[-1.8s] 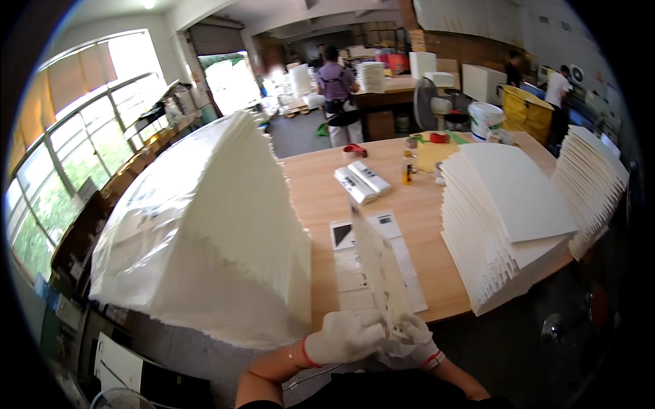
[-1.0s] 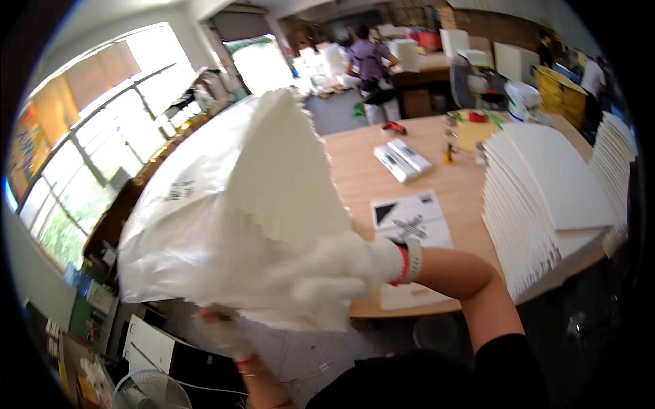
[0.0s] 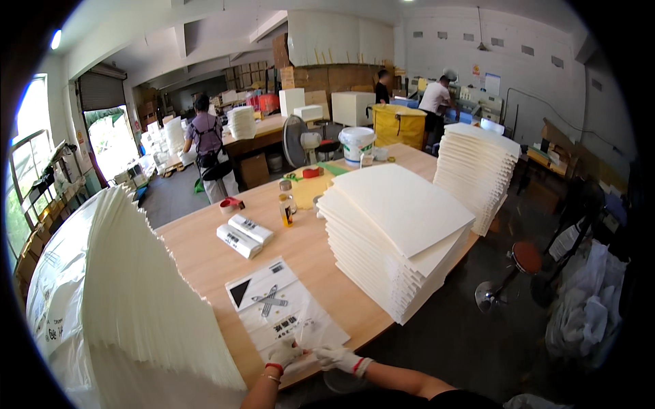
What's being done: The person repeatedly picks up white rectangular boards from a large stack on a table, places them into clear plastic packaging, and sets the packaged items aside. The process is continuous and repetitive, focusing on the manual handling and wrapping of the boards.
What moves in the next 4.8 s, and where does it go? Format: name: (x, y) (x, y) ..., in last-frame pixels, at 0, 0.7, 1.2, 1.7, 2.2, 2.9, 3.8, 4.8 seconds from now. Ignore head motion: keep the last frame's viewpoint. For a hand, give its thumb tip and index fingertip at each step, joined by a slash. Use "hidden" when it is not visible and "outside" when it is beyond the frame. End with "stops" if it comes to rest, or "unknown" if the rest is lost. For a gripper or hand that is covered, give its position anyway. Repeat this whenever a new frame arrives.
printed clear plastic bag: (283, 312) (281, 312) (289, 321) (279, 320) (279, 320) (286, 317) (293, 299) (309, 346)
white rectangular board: (404, 204) (404, 204) (404, 203) (414, 225) (375, 287) (371, 295) (323, 344) (309, 342)
left hand: (304, 350)/(296, 351) (282, 311)/(277, 314) (289, 318)/(278, 305) (370, 303)/(383, 289) (336, 359)/(334, 323) (288, 317)/(271, 308) (277, 332)/(268, 321) (294, 405)/(296, 404)
right hand: (317, 347)/(313, 352) (286, 339)/(285, 332) (398, 269)/(395, 247) (403, 274)/(402, 264) (434, 303)/(420, 305) (375, 344)/(379, 328) (341, 312)/(347, 302) (382, 377)/(377, 368)

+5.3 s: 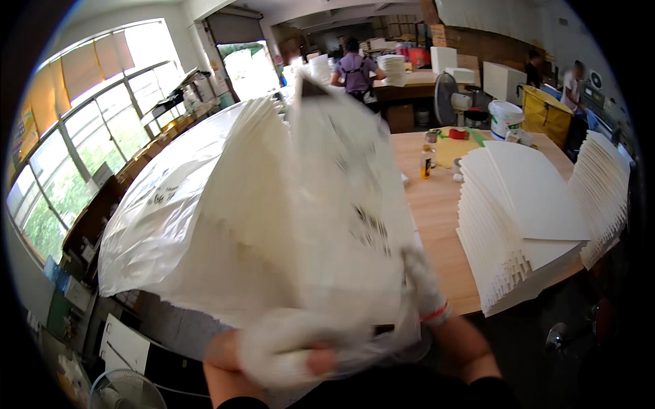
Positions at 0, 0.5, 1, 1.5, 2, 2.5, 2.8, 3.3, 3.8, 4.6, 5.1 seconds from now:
printed clear plastic bag: (348, 210) (154, 214) (164, 175) stops
white rectangular board: (348, 204) (154, 209) (166, 174) stops
printed clear plastic bag: (356, 228) (356, 228) (381, 260) (384, 263) (381, 262) (386, 261) (392, 259) (383, 259) (383, 259) (385, 250) (392, 258)
white rectangular board: (534, 189) (534, 189) (534, 189) (534, 189) (534, 189) (534, 189) (532, 188) (520, 224) (505, 256) (426, 302) (402, 299)
left hand: (335, 356)/(345, 332) (75, 274)/(80, 269) (388, 316)/(393, 309) (381, 302)/(380, 304) (372, 260)/(368, 265) (393, 260)/(391, 249) (394, 264)/(390, 246) (472, 261)/(490, 259) (439, 329)/(443, 289) (427, 284)/(429, 271) (380, 292)/(384, 280)
right hand: (407, 265)/(399, 253) (183, 168)/(192, 180) (438, 277)/(420, 274) (421, 314)/(412, 315) (405, 294)/(413, 290) (384, 296)/(385, 290) (513, 233)/(522, 201) (494, 283)/(497, 271) (491, 315)/(493, 295) (430, 316)/(437, 310) (434, 277)/(439, 271)

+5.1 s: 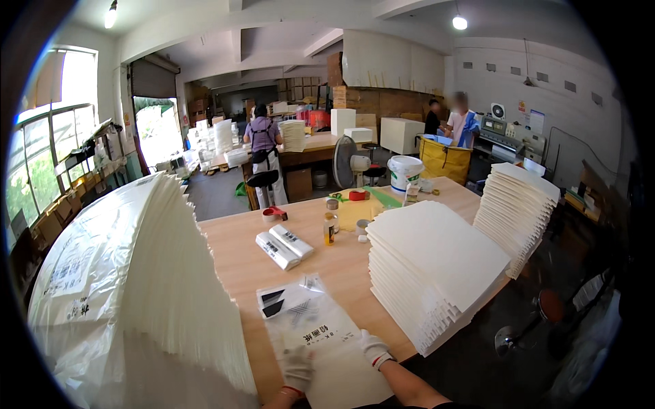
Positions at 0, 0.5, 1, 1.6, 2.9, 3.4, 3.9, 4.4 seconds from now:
printed clear plastic bag: (315, 329) (319, 353) (323, 364) (306, 321) (70, 273) stops
white rectangular board: (336, 363) (327, 374) (324, 361) (303, 312) (71, 269) stops
printed clear plastic bag: (281, 296) (281, 296) (281, 296) (281, 296) (311, 327) (310, 328) (311, 331) (317, 330)
left hand: (312, 362)/(313, 351) (296, 393)/(290, 389) outside outside/(332, 408) (327, 375)/(327, 370) (320, 365)/(315, 365) (299, 336)/(297, 338) (322, 338)/(316, 321)
right hand: (362, 337)/(366, 329) (370, 378)/(378, 360) (386, 399)/(385, 387) (346, 367)/(335, 360) (372, 403)/(366, 401) (331, 368)/(327, 371) (317, 359)/(318, 347) (358, 368)/(354, 359)

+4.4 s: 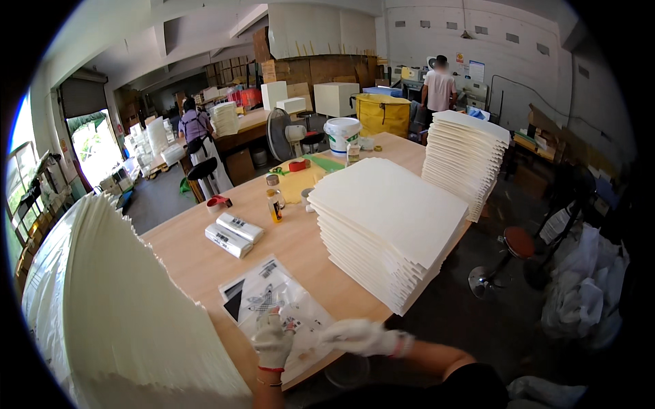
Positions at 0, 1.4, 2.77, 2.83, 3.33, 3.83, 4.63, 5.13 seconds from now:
printed clear plastic bag: (281, 317) (277, 332) (281, 306) (282, 308) (313, 360) (308, 346) hidden hidden
white rectangular board: (394, 207) (394, 262) (317, 350) (318, 355) (312, 358) (306, 342) hidden (42, 330)
left hand: (289, 323)/(278, 308) (380, 356)/(371, 332) (274, 353)/(265, 345) (275, 359)/(267, 352) (309, 408)/(306, 407) (308, 394)/(308, 393) unknown
right hand: (334, 347)/(326, 339) (377, 334)/(390, 306) (331, 317)/(335, 303) (334, 325)/(337, 307) (374, 380)/(363, 373) (381, 346)/(375, 347) (66, 348)/(53, 320) outside

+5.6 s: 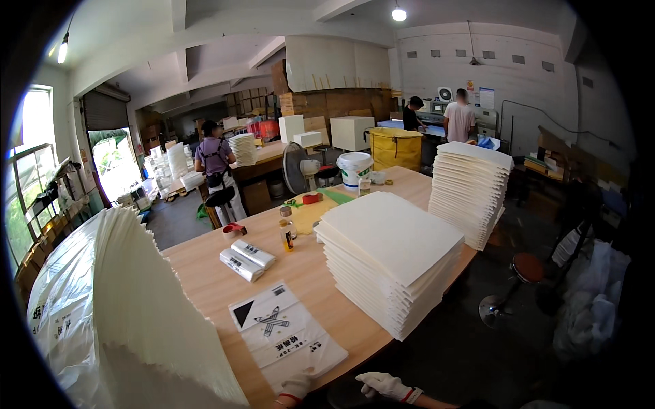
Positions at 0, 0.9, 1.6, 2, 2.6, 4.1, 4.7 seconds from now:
printed clear plastic bag: (283, 335) (281, 340) (281, 341) (284, 337) (276, 339) (290, 335) (317, 374)
white rectangular board: (394, 233) (394, 233) (394, 233) (392, 229) (390, 304) (324, 368) (318, 374)
left hand: (307, 377)/(309, 371) (268, 342)/(269, 345) (278, 336)/(270, 326) (310, 346)/(305, 335) (348, 340)/(359, 322) (316, 369)/(315, 354) outside
right hand: (364, 379)/(356, 379) (314, 350)/(318, 340) (316, 361)/(313, 356) (403, 276)/(406, 243) (423, 335)/(416, 321) (344, 342)/(348, 333) (370, 390)/(364, 376)

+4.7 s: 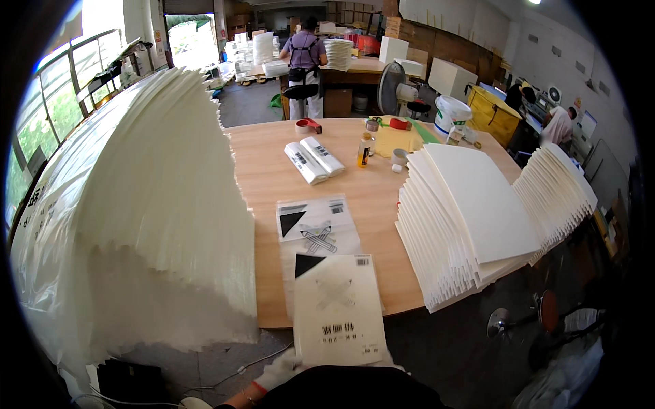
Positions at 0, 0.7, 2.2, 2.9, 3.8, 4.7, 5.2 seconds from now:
printed clear plastic bag: (337, 309) (340, 291) (55, 193) stops
white rectangular board: (337, 309) (341, 286) (58, 188) stops
printed clear plastic bag: (317, 235) (317, 235) (323, 260) (320, 265) (340, 268) (327, 273) (323, 263)
white rectangular board: (479, 199) (479, 199) (479, 199) (479, 199) (484, 205) (441, 276) (433, 285)
left hand: (306, 356)/(304, 356) (328, 330)/(328, 328) (335, 323)/(337, 316) (302, 258)/(303, 260) (335, 271)/(334, 250) (387, 334)/(398, 292) (337, 271)/(326, 250)
right hand: (377, 349)/(380, 332) (382, 331)/(375, 325) (387, 315)/(373, 314) (352, 290)/(360, 286) (472, 270)/(485, 245) (489, 310)/(475, 306) (410, 329)/(421, 316)

